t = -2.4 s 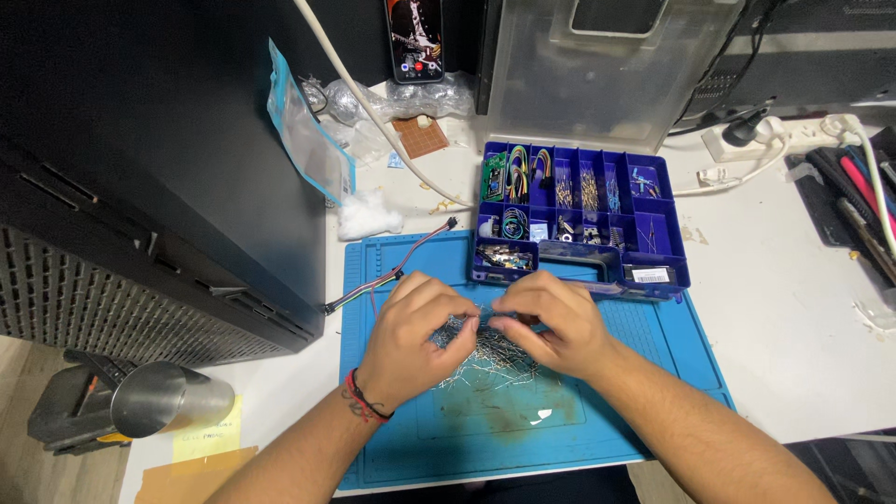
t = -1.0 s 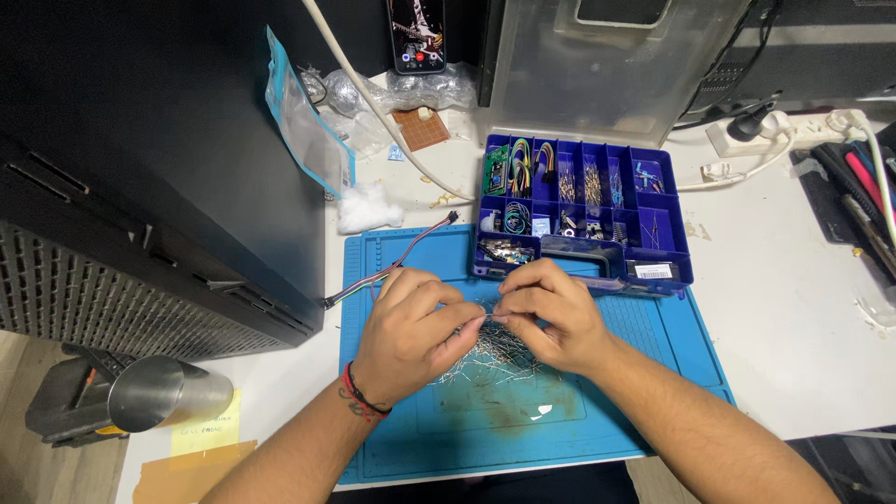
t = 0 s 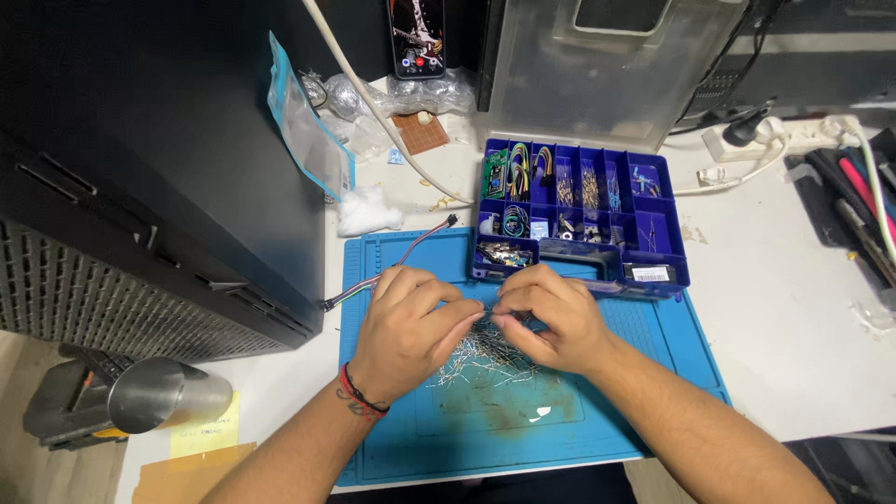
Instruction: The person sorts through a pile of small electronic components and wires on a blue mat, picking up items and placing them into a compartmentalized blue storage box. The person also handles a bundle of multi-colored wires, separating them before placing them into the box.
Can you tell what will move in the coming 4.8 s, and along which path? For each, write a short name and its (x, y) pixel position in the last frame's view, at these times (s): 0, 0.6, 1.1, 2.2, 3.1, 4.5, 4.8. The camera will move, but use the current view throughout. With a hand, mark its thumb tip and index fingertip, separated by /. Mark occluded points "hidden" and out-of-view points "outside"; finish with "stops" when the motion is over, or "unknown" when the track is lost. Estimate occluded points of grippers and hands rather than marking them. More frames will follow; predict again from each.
small component with wire leads: (489, 312) (601, 208) (572, 185) hidden hidden hidden hidden
left hand: (475, 308)/(477, 308) (477, 333)/(474, 316) (465, 339)/(464, 333) (468, 309)/(475, 294) (468, 298)/(470, 290) (474, 312)/(467, 306) (469, 306)/(483, 297)
right hand: (495, 314)/(498, 313) (607, 212)/(610, 208) (577, 187)/(588, 164) (483, 300)/(479, 295) (485, 298)/(483, 295) stops

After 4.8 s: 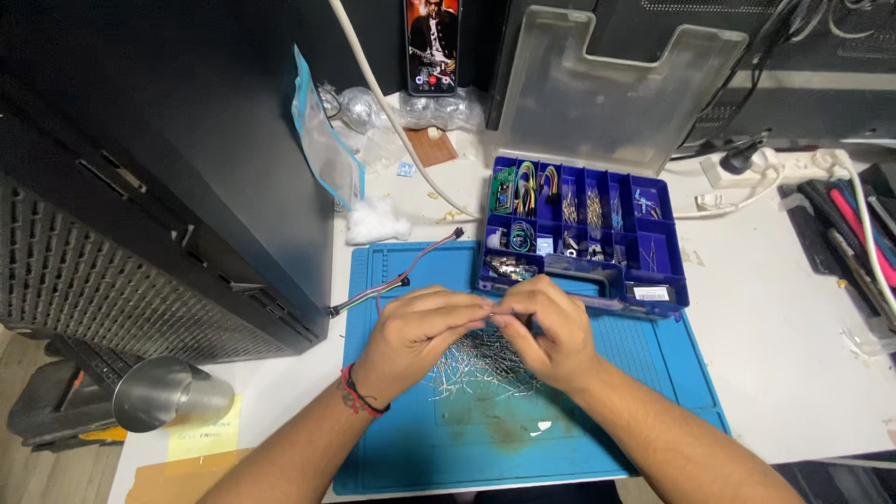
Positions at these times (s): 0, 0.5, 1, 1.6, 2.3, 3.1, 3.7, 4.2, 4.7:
small component with wire leads: (491, 314) (492, 314) (491, 318) (490, 316) (489, 318) (489, 316) (583, 203) hidden hidden
left hand: (479, 317)/(494, 308) (479, 321)/(488, 315) (479, 315)/(496, 316) (478, 314)/(492, 310) (476, 309)/(488, 307) (474, 307)/(483, 307) (473, 307)/(474, 291) (480, 354)/(483, 318) (477, 356)/(470, 343)
right hand: (493, 312)/(494, 312) (493, 319)/(501, 314) (490, 313)/(493, 315) (493, 311)/(492, 312) (495, 314)/(497, 318) (498, 309)/(498, 315) (591, 202)/(595, 200) (562, 232)/(562, 211) (503, 338)/(493, 329)

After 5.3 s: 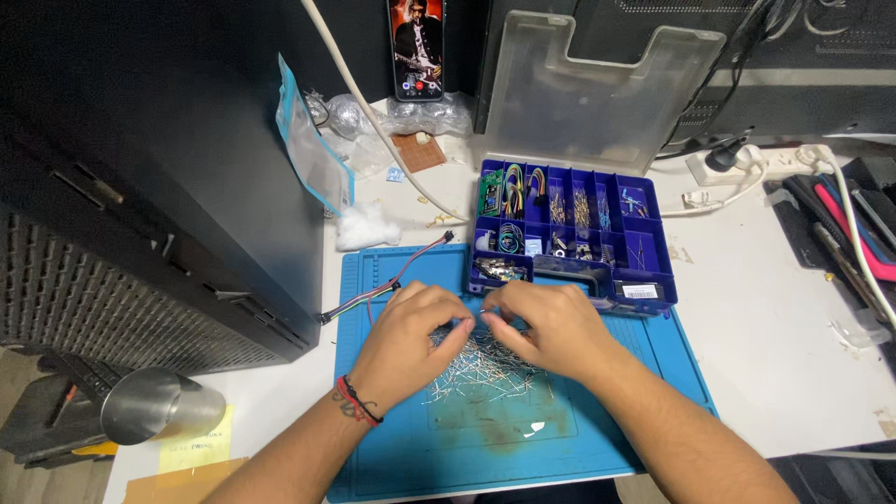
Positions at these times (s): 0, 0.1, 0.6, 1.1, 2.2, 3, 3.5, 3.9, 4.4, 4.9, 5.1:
right hand: (491, 316)/(491, 311) (484, 317)/(483, 308) (480, 315)/(478, 312) (497, 304)/(494, 311) (489, 312)/(486, 316) (486, 318)/(486, 316) (488, 317)/(494, 307) (478, 318)/(475, 314) (481, 321)/(481, 326) (481, 320)/(481, 322) (486, 323)/(485, 319)

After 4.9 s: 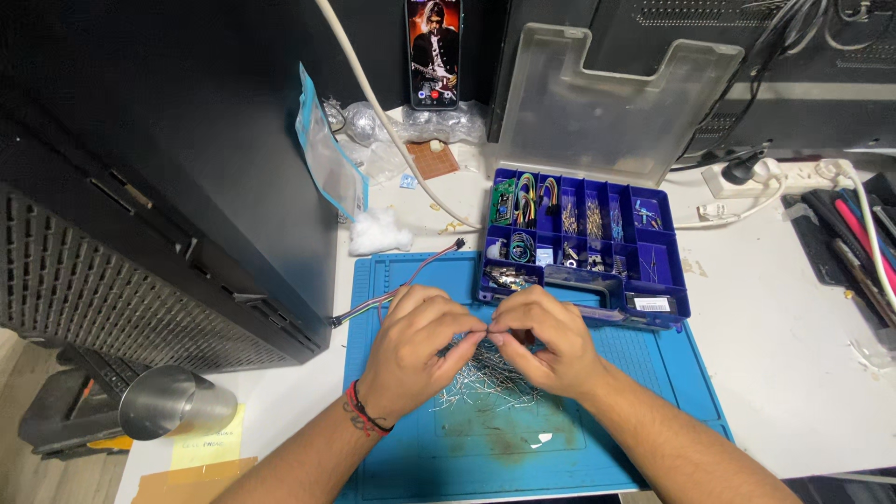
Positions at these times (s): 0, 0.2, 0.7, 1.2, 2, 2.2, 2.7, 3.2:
small component with wire leads: (487, 332) (489, 332) (490, 329) (488, 328) (565, 243) (589, 211) hidden hidden
left hand: (479, 330)/(482, 327) (482, 333)/(483, 331) (475, 326)/(482, 326) (477, 325)/(478, 325) (476, 321)/(470, 292) (481, 328)/(476, 310) (472, 344)/(477, 325) (473, 365)/(468, 354)
right hand: (491, 329)/(491, 331) (496, 332)/(495, 328) (496, 330)/(500, 327) (492, 330)/(496, 325) (570, 241)/(577, 259) (598, 213)/(598, 209) (587, 235)/(605, 187) (539, 276)/(532, 254)

